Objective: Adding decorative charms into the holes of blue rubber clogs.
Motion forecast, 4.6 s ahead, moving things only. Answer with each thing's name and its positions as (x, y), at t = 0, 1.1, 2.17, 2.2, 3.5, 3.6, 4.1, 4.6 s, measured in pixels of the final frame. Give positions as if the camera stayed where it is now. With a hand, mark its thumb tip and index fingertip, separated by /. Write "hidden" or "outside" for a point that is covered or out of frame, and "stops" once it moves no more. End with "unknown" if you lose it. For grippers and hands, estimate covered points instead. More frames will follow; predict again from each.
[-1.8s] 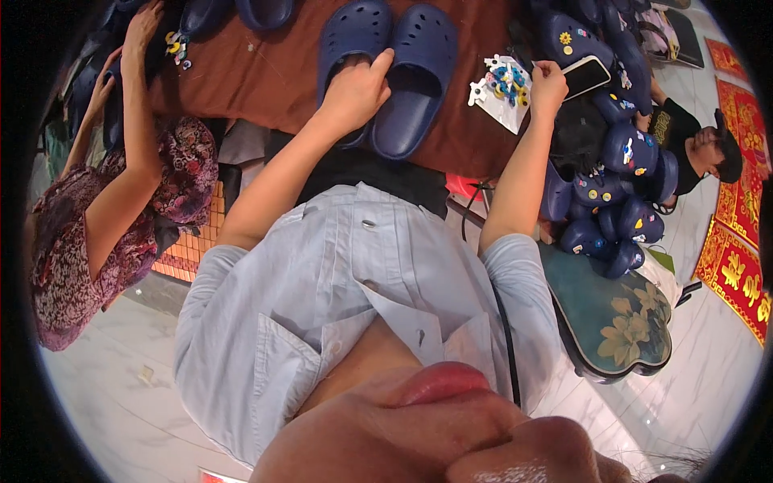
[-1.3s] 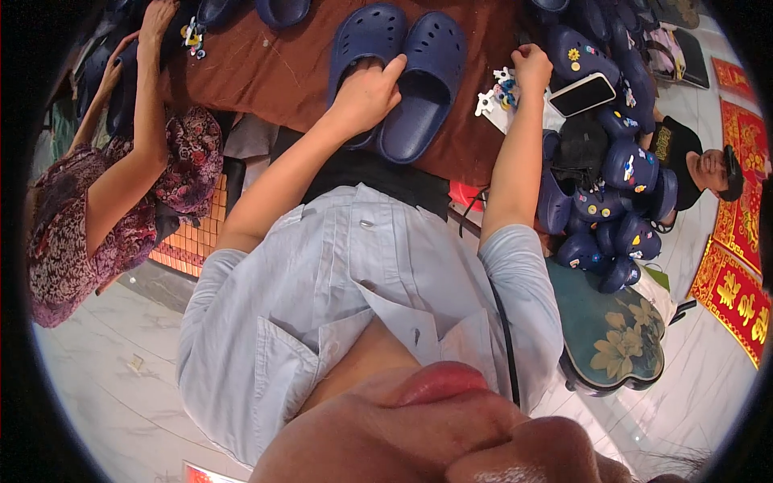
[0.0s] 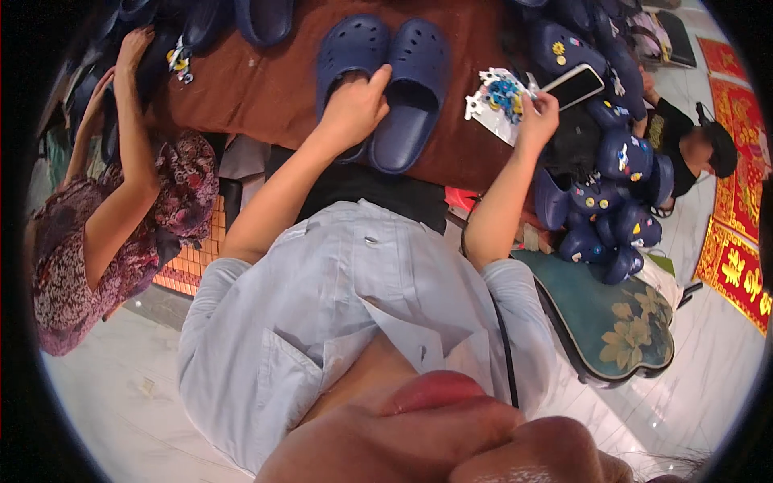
white cartoon dog charm: (531, 85) (429, 36) (429, 38) (430, 39) (422, 38) (423, 34) (430, 37) (430, 37)
right hand: (519, 94)/(530, 94) (431, 36)/(438, 27) (432, 41)/(435, 29) (431, 41)/(435, 29) (428, 49)/(431, 41) (430, 48)/(432, 40) (500, 60)/(534, 42) (682, 214)/(702, 266)

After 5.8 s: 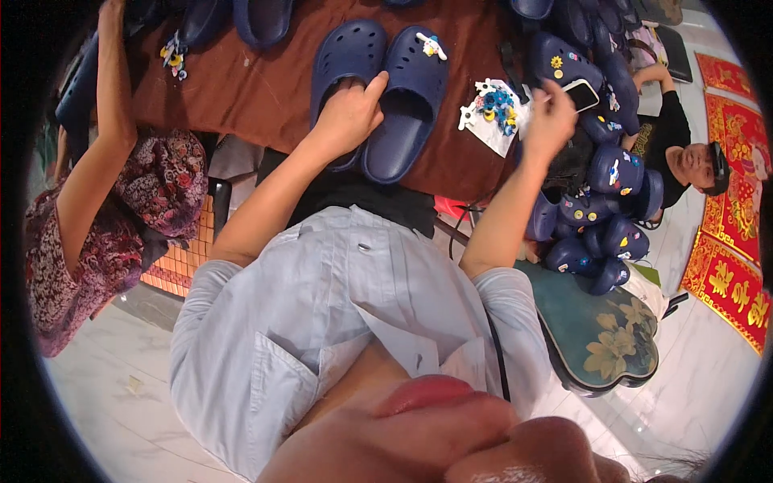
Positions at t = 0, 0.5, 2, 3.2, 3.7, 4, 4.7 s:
white cartoon dog charm: hidden hidden (481, 85) (338, 38) (353, 29) (355, 26) (360, 21)
left hand: (376, 109)/(385, 73) (383, 107)/(393, 70) (345, 117)/(357, 97) (342, 40)/(332, 39) (350, 30)/(338, 27) (344, 32)/(347, 22) (350, 30)/(348, 19)
right hand: (536, 95)/(546, 84) (473, 82)/(477, 63) (481, 89)/(487, 79) (370, 96)/(374, 76) (366, 102)/(365, 81) unknown

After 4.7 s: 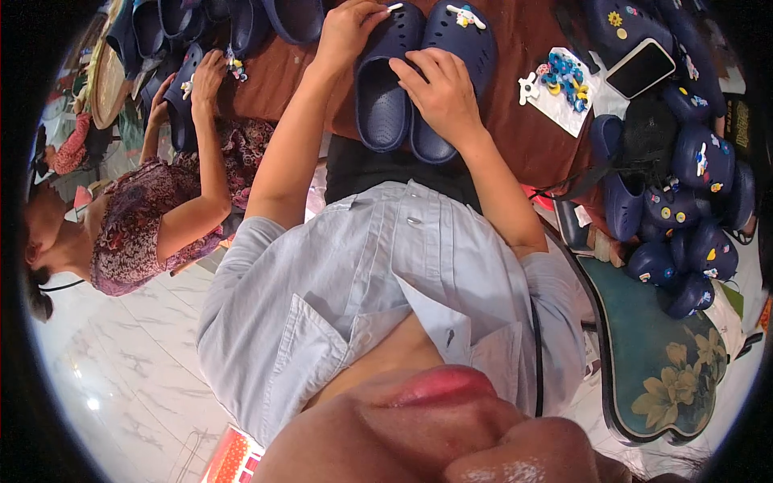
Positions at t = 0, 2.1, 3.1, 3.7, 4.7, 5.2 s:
left hand: (386, 18)/(382, 8) (392, 34)/(387, 17) (401, 8)/outside outside (467, 172)/(471, 130) (465, 159)/(464, 120)
right hand: (413, 84)/(396, 65) (412, 87)/(394, 63) (513, 82)/(522, 60) (580, 128)/(624, 115) (450, 160)/(456, 121) (448, 141)/(450, 110)

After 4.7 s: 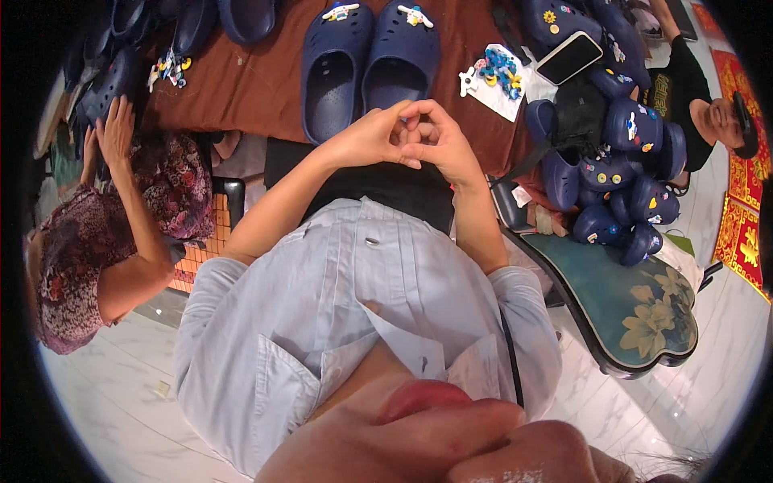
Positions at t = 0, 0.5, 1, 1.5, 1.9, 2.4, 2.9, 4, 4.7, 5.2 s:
small blue charm: hidden hidden hidden hidden hidden hidden (524, 71) (432, 52) (429, 51) (436, 49)
left hand: (416, 167)/(416, 125) (414, 154)/(409, 116) (416, 121)/(418, 95) (382, 64)/(384, 44) (377, 65)/(392, 42) (376, 70)/(391, 46) (378, 68)/(391, 42) (373, 70)/(388, 44) (368, 66)/(385, 40) (376, 64)/(391, 40)
right hand: (402, 155)/(405, 117) (400, 136)/(399, 106) (461, 19)/(460, 1) (436, 44)/(429, 26) (435, 27)/(427, 20) (487, 48)/(485, 32) (518, 72)/(522, 68) (443, 70)/(438, 52) (436, 62)/(433, 54) (491, 74)/(490, 66)

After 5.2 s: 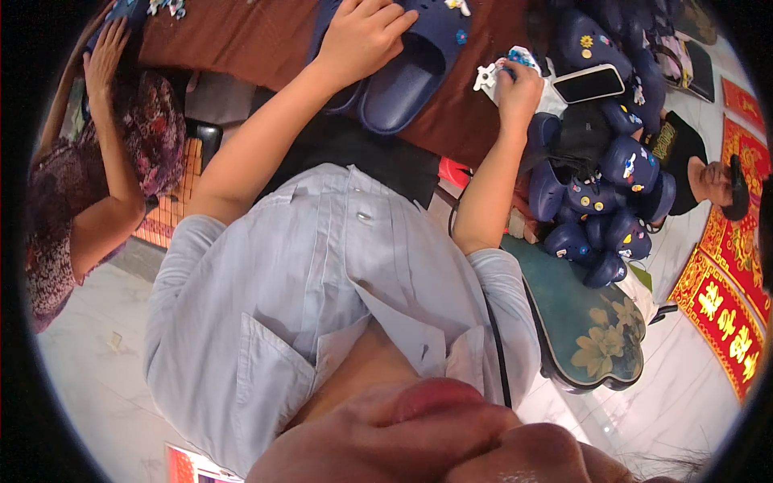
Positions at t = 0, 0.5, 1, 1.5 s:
small blue charm: (508, 70) (465, 23) (448, 13) (431, 3)
right hand: (505, 73)/(506, 66) (466, 31)/(472, 26) (439, 4)/outside (454, 19)/(437, 4)

